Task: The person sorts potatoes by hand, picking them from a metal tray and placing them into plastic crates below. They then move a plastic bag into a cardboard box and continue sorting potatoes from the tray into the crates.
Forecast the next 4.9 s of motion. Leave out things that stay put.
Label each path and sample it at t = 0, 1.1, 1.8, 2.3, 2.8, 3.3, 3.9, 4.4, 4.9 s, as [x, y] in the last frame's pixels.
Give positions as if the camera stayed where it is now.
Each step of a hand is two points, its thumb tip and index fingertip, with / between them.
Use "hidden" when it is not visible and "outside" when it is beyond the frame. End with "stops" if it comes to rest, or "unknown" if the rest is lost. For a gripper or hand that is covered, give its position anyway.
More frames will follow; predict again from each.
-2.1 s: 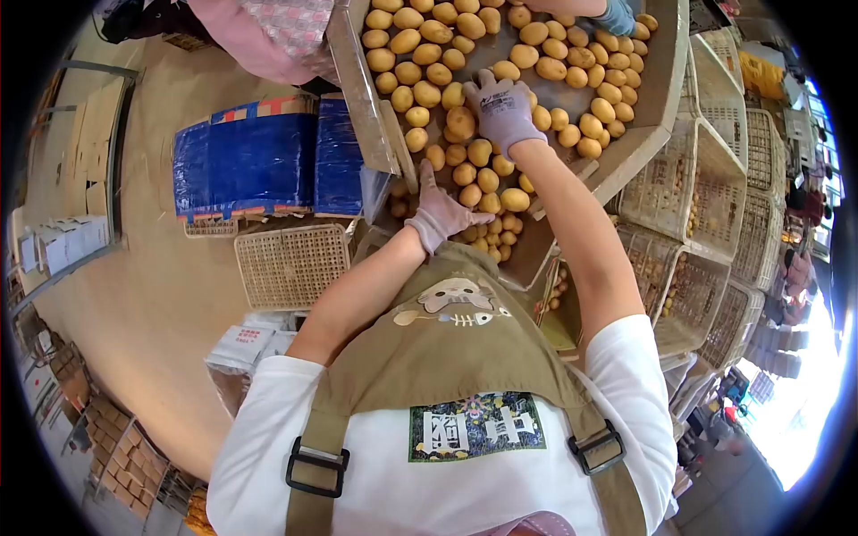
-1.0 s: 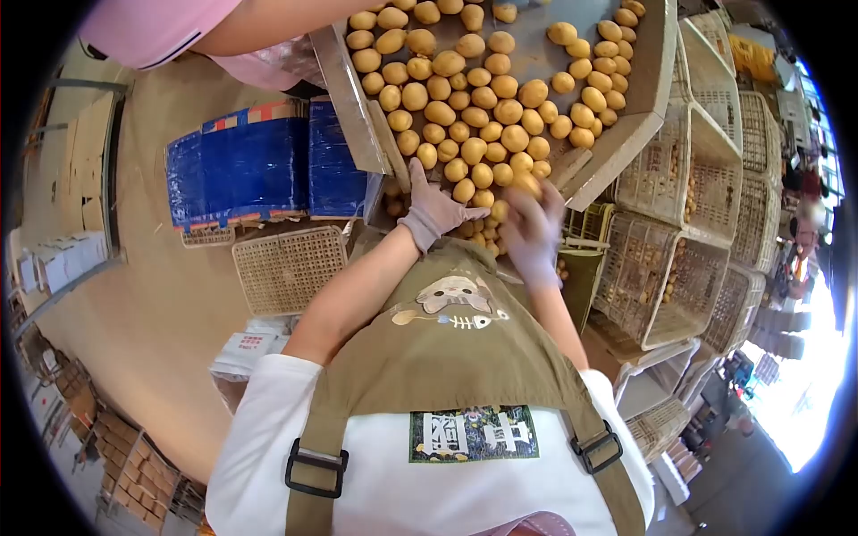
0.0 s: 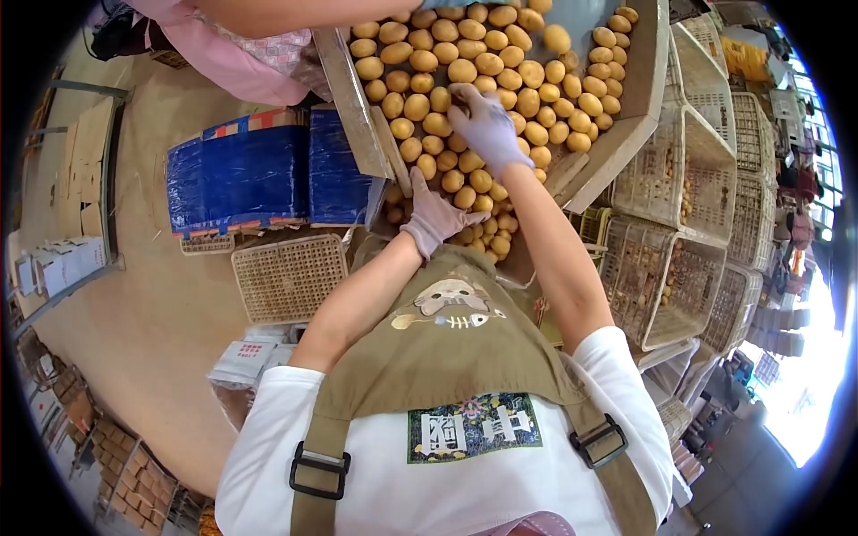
yellow potato: hidden hidden hidden hidden [560, 133] [619, 140] hidden hidden hidden
yellow potato: hidden hidden hidden [531, 42] [531, 42] [531, 42] [526, 42] [719, 73] hidden
large round yellow potato: hidden [530, 83] [530, 83] [530, 83] [530, 83] [530, 83] [530, 83] [530, 83] [563, 102]
left hand: [413, 164]/[458, 166] [416, 163]/[458, 168] [422, 169]/[460, 168] [414, 167]/[459, 167] [427, 164]/[468, 157] [422, 165]/[463, 162] [423, 164]/[461, 162] [431, 161]/[469, 157] [431, 161]/[466, 158]
right hand: [458, 114]/[459, 93] [564, 89]/[577, 74] [504, 197]/[514, 168] [450, 167]/[447, 152] [562, 149]/[561, 126] [597, 158]/[601, 141] [510, 67]/[522, 53] [622, 92]/[630, 70] [580, 100]/[565, 83]

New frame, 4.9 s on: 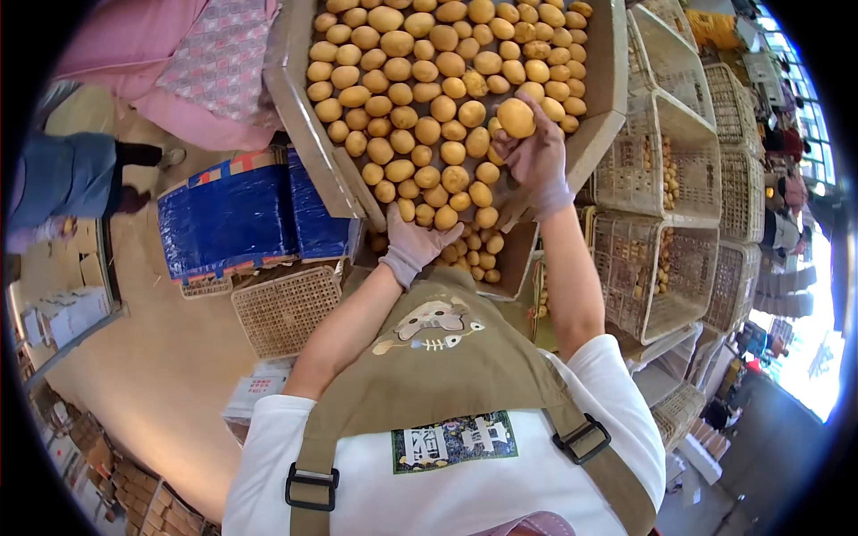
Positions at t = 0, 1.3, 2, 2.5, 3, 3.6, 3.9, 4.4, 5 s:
oval yellow potato: hidden [542, 51] [558, 80] hidden hidden hidden hidden hidden hidden
left hand: [399, 194]/[434, 186] [397, 194]/[437, 187] [400, 192]/[436, 179] [400, 194]/[436, 182] [400, 195]/[432, 182] [412, 205]/[436, 200] [385, 196]/[421, 192] stops
right hand: [534, 113]/[519, 96] [544, 68]/[549, 42] [547, 95]/[563, 73] [568, 183]/[575, 162] [520, 107]/[518, 91] [470, 212]/[470, 182] [446, 208]/[439, 187] [470, 196]/[468, 176] [468, 170]/[457, 137]

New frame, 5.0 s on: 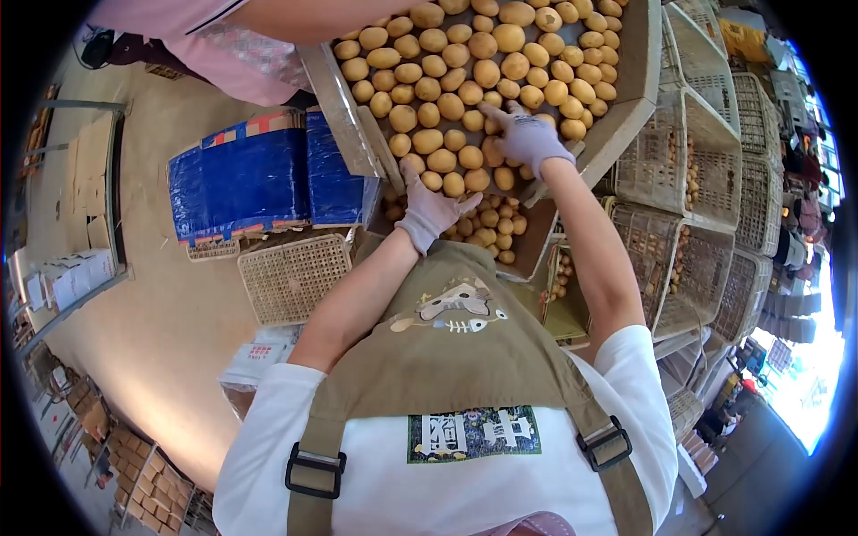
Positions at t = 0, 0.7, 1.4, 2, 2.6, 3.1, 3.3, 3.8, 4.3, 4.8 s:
blemished yellow potato: hidden hidden [493, 110] [521, 117] [726, 133] hidden hidden hidden hidden hidden
round yellow potato: hidden hidden hidden hidden [492, 131] [483, 113] [527, 128] [574, 160] [508, 146] hidden
right hand: [495, 139]/[486, 106] [538, 120]/[542, 99] [491, 117]/[505, 97] [522, 137]/[521, 97] [599, 111]/[607, 110] [485, 118]/[489, 110] [536, 139]/[524, 122] [591, 171]/[570, 142] [497, 172]/[498, 156] [498, 166]/[498, 155]

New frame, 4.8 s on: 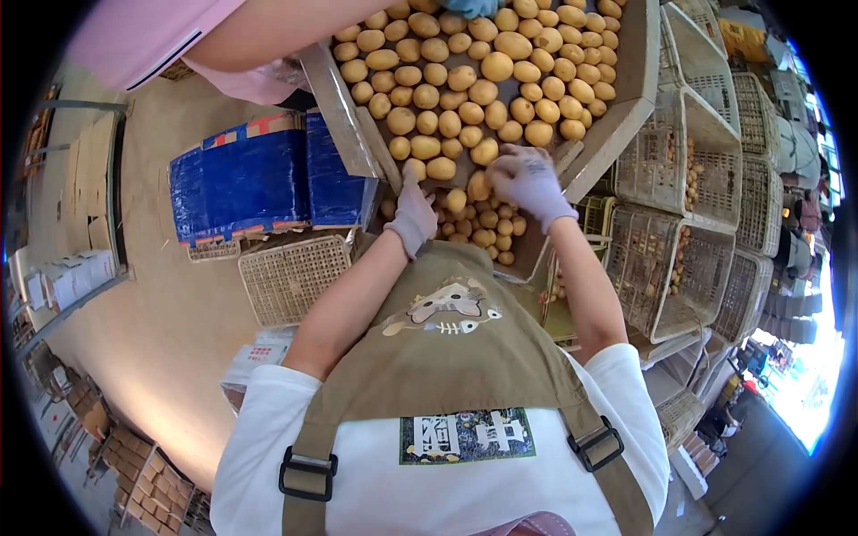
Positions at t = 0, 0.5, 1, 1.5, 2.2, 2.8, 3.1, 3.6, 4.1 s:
pair of yellow potatoes: hidden hidden [505, 67] [506, 64] [690, 323] hidden hidden hidden hidden
yellow potato: hidden hidden hidden hidden hidden [552, 125] [552, 125] [511, 73] [645, 159]
left hand: [408, 163]/[423, 173] [403, 159]/[445, 161] [404, 162]/[448, 165] [409, 160]/[449, 161] [427, 156]/[463, 161] [409, 158]/[447, 161] [410, 162]/[448, 162] unknown
right hand: [496, 167]/[496, 156] [496, 147]/[501, 122] [476, 100]/[502, 87] [505, 82]/[509, 63] [703, 332]/[699, 317] [552, 153]/[551, 132] [525, 124]/[520, 109] [503, 88]/[509, 63] [625, 168]/[645, 134]

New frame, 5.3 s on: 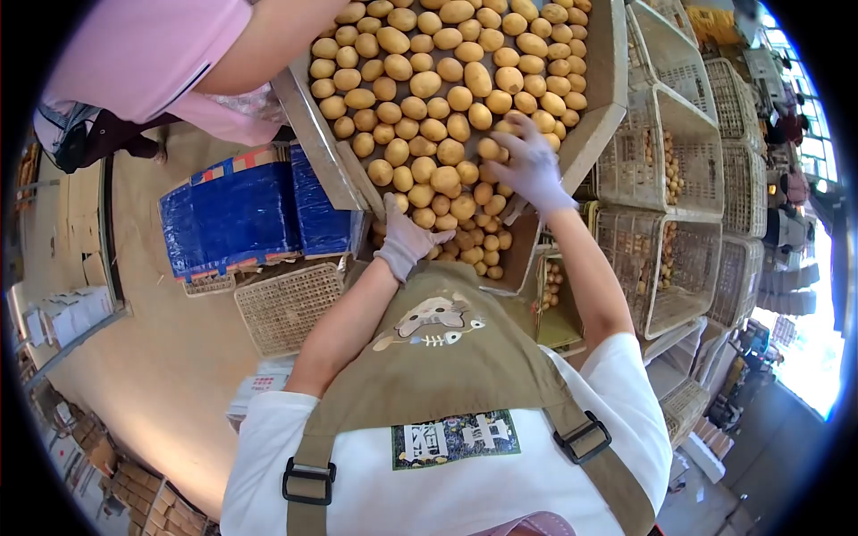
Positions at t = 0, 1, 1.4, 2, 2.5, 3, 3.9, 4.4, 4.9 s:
long yellow potato: [477, 79] [477, 79] [477, 79] [477, 79] [477, 79] [477, 79] [546, 169] hidden hidden
yellow potato: hidden [417, 46] [416, 45] [632, 86] hidden hidden hidden hidden hidden
yellow potato: hidden hidden hidden hidden [367, 74] [517, 84] hidden hidden hidden
round yellow potato: hidden hidden hidden hidden hidden hidden hidden [449, 160] [458, 183]
right hand: [499, 161]/[503, 139] [519, 121]/[523, 96] [422, 70]/[418, 41] [585, 75]/[605, 58] [377, 95]/[365, 75] [525, 113]/[522, 94] [575, 169]/[541, 152] [669, 291]/[670, 276] [452, 201]/[465, 172]

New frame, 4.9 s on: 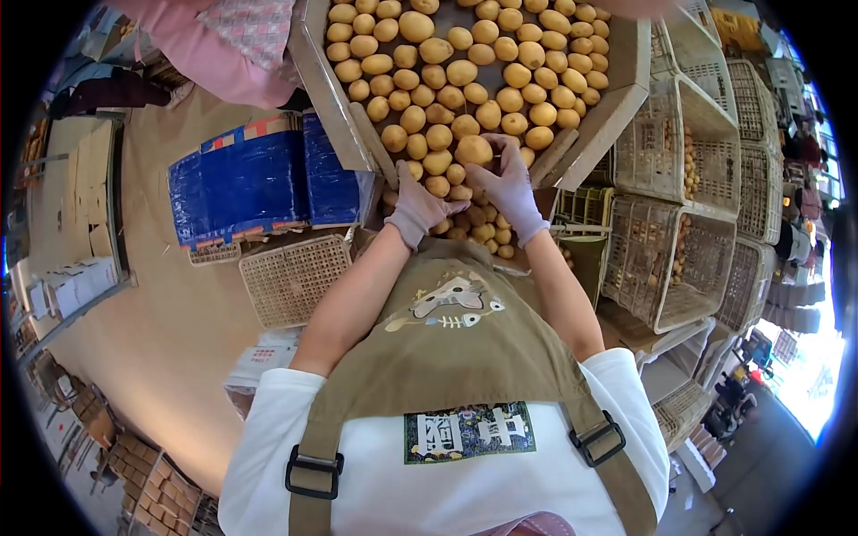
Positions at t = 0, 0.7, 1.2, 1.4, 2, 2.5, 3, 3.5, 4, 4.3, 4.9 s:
round yellow potato: [473, 151] [524, 165] [771, 192] [745, 67] hidden hidden hidden hidden hidden hidden hidden
left hand: [403, 155]/[444, 156] [414, 152]/[453, 150] [410, 153]/[449, 153] [405, 153]/[445, 153] [404, 157]/[436, 157] [400, 156]/[451, 153] [400, 154]/[450, 150] [415, 160]/[441, 163] [411, 156]/[443, 155] [392, 140]/[443, 143] [407, 138]/[440, 148]
right hand: [467, 167]/[481, 139] [521, 184]/[543, 152] [760, 167]/[782, 167] [671, 126]/[692, 113] [480, 168]/[483, 138] [470, 187]/[462, 149] [484, 172]/[484, 150] [461, 195]/[459, 152] [456, 155]/[458, 143] [463, 165]/[443, 138] [485, 168]/[471, 141]

